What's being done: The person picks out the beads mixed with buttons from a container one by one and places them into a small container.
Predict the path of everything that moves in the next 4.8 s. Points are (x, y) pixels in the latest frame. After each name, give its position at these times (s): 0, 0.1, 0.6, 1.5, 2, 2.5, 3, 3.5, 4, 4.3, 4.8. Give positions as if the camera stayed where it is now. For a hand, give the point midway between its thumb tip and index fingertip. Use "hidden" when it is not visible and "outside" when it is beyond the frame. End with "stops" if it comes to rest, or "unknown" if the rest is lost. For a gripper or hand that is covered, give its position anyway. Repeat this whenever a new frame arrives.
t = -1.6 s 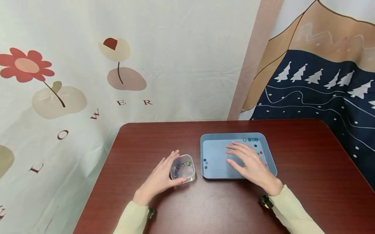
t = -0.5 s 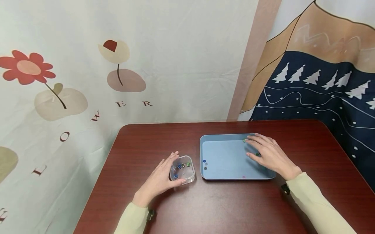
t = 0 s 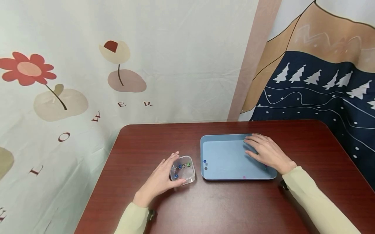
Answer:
green glass marble: hidden hidden hidden (243, 145) (244, 147) (245, 147) (242, 148) (233, 152) (219, 158) (207, 160) (195, 164)
right hand: (241, 148) (240, 147) (239, 145) (239, 146) (239, 148) (241, 148) (238, 150) (228, 155) (214, 160) (202, 163) (190, 166)

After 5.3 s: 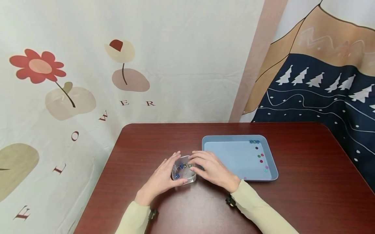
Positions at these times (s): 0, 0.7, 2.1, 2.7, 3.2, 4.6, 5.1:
right hand: (184, 168) (184, 168) (231, 152) (245, 148) (246, 147) (250, 145) (252, 147)

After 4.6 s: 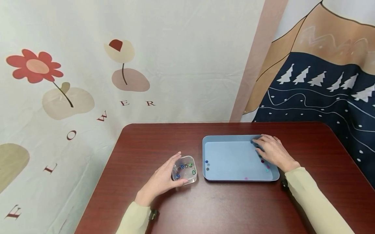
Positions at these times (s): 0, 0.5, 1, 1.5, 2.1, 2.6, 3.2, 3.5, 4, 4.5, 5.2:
teal glass marble: hidden (256, 146) (257, 148) (260, 144) (253, 145) (236, 152) (211, 161) (198, 166) (191, 167) (190, 168) hidden
right hand: (251, 145) (253, 147) (253, 149) (256, 147) (249, 148) (232, 154) (205, 163) (194, 168) (187, 168) (185, 169) (193, 167)

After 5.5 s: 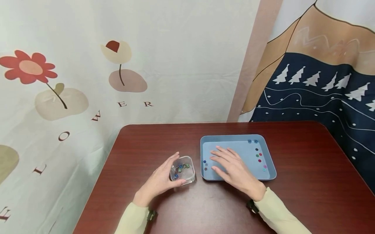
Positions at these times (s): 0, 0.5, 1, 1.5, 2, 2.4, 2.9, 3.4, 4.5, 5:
right hand: (206, 164) (230, 158) (242, 152) (246, 148) (246, 145) (246, 145) (245, 144) (247, 144) (247, 147) (251, 147)

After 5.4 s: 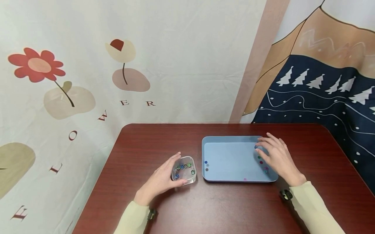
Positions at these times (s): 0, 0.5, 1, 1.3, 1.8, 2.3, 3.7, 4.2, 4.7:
blue glass marble: (256, 147) (247, 151) (233, 154) (222, 158) (208, 164) (194, 166) hidden (192, 168) (192, 168)
right hand: (252, 149) (242, 152) (229, 156) (218, 161) (202, 166) (188, 169) (189, 166) (205, 163) (222, 159)

